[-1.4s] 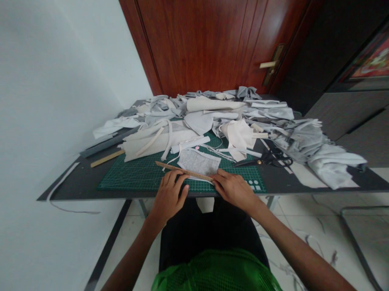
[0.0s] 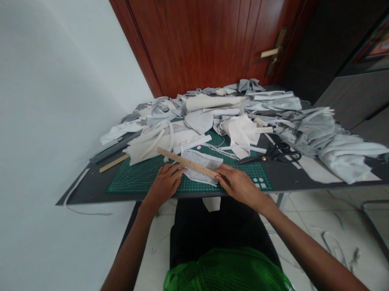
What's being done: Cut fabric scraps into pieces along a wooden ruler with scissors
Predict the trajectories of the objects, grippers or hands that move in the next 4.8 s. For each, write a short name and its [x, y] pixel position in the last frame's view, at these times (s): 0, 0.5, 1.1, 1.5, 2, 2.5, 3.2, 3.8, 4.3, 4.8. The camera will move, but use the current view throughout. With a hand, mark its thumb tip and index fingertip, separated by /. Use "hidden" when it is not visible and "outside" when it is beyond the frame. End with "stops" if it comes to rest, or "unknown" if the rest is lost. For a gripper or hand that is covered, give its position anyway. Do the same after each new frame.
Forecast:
wooden ruler: [196, 167] [197, 172] [196, 175] [193, 179] [193, 182] [194, 188] [196, 190] [198, 191] [197, 191] [198, 178]
light grey rectangular fabric piece: [201, 166] [199, 167] [197, 169] [195, 171] stops
left hand: [180, 176]/[188, 171] [181, 177]/[186, 175] [179, 182]/[183, 181] [177, 185]/[182, 184] [177, 185]/[178, 182] [174, 192]/[187, 185] [199, 200]/[203, 189] [195, 198]/[203, 191] [177, 188]/[183, 181] [167, 175]/[172, 164]
right hand: [217, 178]/[212, 177] [216, 181]/[211, 182] [215, 184]/[212, 186] [215, 186]/[210, 187] [218, 188]/[211, 185] [223, 193]/[211, 186] [227, 199]/[212, 189] [228, 199]/[212, 191] [227, 198]/[212, 188] [229, 181]/[220, 178]

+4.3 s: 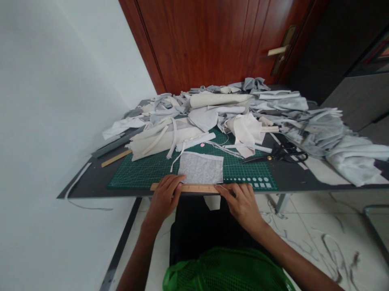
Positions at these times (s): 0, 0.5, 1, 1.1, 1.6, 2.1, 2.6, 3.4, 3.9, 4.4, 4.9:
wooden ruler: [199, 188] [201, 176] [207, 171] [208, 169] [209, 170] [207, 171] [202, 175] [198, 176] [199, 179] [197, 178] [198, 182]
left hand: [179, 184]/[186, 178] [170, 170]/[176, 161] [190, 189]/[199, 186] [194, 186]/[203, 183] [204, 178]/[205, 175] [197, 188]/[200, 189] [195, 167]/[199, 169] [194, 161]/[200, 160] [194, 164]/[201, 161] [181, 176]/[184, 176] [174, 187]/[182, 183]
right hand: [230, 196]/[215, 186] [233, 180]/[224, 176] [231, 177]/[225, 175] [232, 176]/[226, 174] [227, 175]/[223, 173] [225, 175]/[221, 172] [220, 177]/[213, 174] [215, 171]/[208, 171] [216, 174]/[210, 175] [217, 175]/[211, 175] [221, 184]/[214, 183]

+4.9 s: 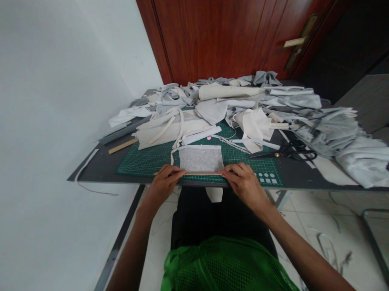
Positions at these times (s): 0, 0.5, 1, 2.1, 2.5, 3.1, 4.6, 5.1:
black scissors: [286, 154] [286, 154] [286, 154] [286, 154] [286, 152] [284, 161] [249, 166] hidden
left hand: [180, 176]/[188, 173] [180, 183]/[187, 175] [204, 194]/[210, 179] [210, 186]/[219, 175] stops
right hand: [225, 176]/[219, 175] [225, 182]/[218, 176] [227, 183]/[217, 176] [300, 155]/[293, 150] [295, 154]/[290, 146] [287, 159]/[304, 157] [263, 170]/[277, 165] unknown

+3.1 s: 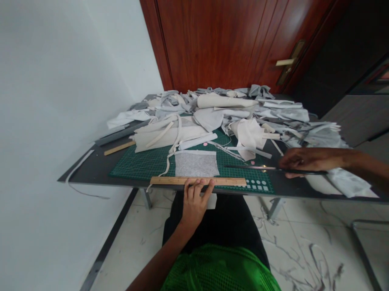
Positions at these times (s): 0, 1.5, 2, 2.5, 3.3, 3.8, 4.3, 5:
black scissors: [274, 169] [240, 173] hidden hidden [239, 176] stops
right hand: [278, 168]/[293, 166] [255, 178]/[269, 173] unknown

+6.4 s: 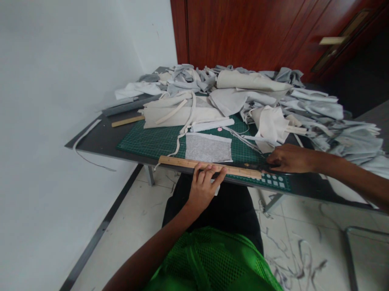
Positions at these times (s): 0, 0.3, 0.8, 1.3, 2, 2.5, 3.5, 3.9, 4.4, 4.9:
black scissors: [257, 166] [255, 166] [251, 166] [250, 166] [248, 166] [257, 168] [250, 164] [249, 163] stops
right hand: [265, 170]/[280, 169] [262, 173]/[281, 170] [261, 169]/[274, 169] [259, 168]/[274, 169] [255, 170]/[274, 168] [262, 174]/[283, 170] [258, 173]/[278, 169] [257, 172]/[277, 169] stops

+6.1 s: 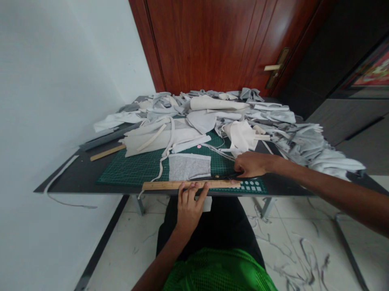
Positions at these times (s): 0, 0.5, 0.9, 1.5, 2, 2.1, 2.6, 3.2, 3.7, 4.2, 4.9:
black scissors: [226, 176] [224, 177] [228, 176] [220, 177] [219, 176] [219, 176] [217, 177] [217, 176] [228, 175] [228, 177] [216, 178]
right hand: [234, 180]/[247, 178] [232, 180]/[244, 178] [235, 179]/[248, 178] [229, 180]/[240, 177] [227, 179]/[238, 176] [227, 179]/[238, 176] [225, 181]/[237, 178] [224, 178]/[236, 176] [237, 178]/[252, 174] [240, 184]/[253, 180] [225, 180]/[237, 178]

